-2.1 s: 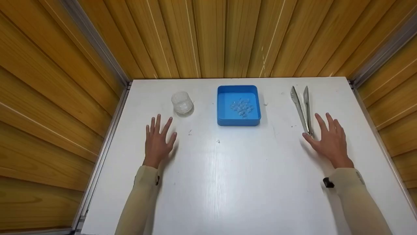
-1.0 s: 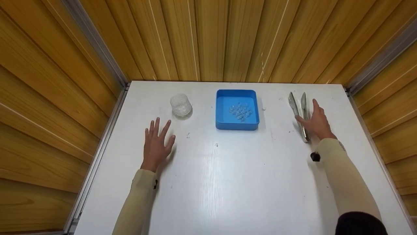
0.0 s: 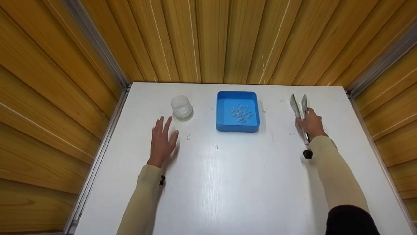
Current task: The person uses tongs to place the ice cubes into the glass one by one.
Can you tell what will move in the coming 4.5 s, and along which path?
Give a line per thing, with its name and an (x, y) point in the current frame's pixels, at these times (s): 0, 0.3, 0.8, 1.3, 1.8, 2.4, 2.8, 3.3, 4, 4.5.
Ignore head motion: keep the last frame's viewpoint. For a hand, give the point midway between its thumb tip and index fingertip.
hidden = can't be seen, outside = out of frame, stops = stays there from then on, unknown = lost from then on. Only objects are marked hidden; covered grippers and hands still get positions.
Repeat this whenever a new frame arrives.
metal tongs: (301, 116) (302, 113) (306, 112) (307, 112) (308, 113) (307, 109) (308, 105) (302, 102) (293, 101) (284, 99)
clear textured glass: (182, 107) (182, 107) (182, 107) (182, 107) (182, 106) (186, 113) (192, 120) (201, 130) (214, 137) (223, 140)
left hand: (177, 126) (178, 122) (176, 112) (181, 109) (185, 106) (188, 113) (194, 121) (203, 130) (217, 138) (228, 141)
right hand: (307, 115) (308, 115) (311, 115) (314, 116) (314, 116) (315, 115) (316, 112) (311, 109) (302, 108) (293, 107)

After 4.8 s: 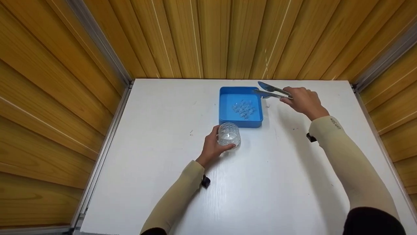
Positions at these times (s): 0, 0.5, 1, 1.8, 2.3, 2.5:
metal tongs: (274, 92) (261, 92) (256, 94) (253, 97) stops
right hand: (285, 99) (273, 99) (267, 100) (264, 102) stops

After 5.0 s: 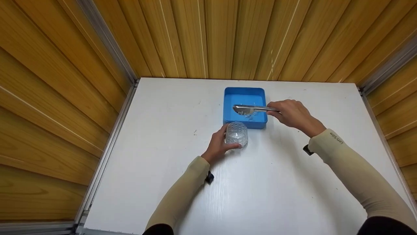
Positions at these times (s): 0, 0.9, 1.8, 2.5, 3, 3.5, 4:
metal tongs: (256, 108) (252, 120) (251, 118) (253, 104) (254, 98) stops
small clear ice cube: (243, 112) (238, 124) hidden hidden hidden hidden hidden
right hand: (271, 115) (265, 126) (264, 125) (266, 109) (267, 103) stops

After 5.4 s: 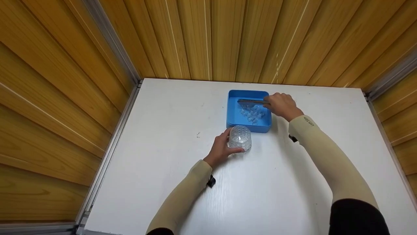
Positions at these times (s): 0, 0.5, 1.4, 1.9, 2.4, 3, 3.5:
metal tongs: (256, 102) (256, 102) (256, 102) (259, 103) (260, 102) (263, 97) (265, 99)
right hand: (268, 107) (269, 107) (268, 107) (272, 109) (272, 108) (276, 104) (279, 106)

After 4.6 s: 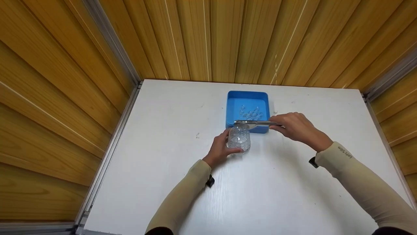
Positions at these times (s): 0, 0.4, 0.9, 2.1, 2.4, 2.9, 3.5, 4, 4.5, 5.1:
metal tongs: (259, 123) (257, 125) (255, 126) (255, 106) (255, 101) (254, 97) (255, 95) (255, 100) stops
right hand: (273, 129) (271, 131) (269, 131) (267, 112) (266, 107) (265, 102) (266, 102) (266, 104) stops

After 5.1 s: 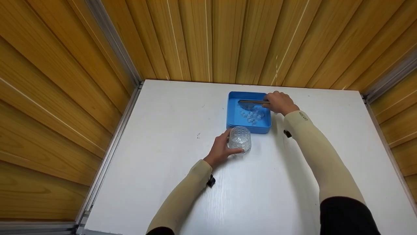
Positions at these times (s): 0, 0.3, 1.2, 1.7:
metal tongs: (256, 102) (257, 101) (261, 94) (263, 96)
small clear ice cube: (247, 107) (247, 106) (249, 97) (250, 98)
right hand: (267, 106) (268, 105) (273, 100) (277, 103)

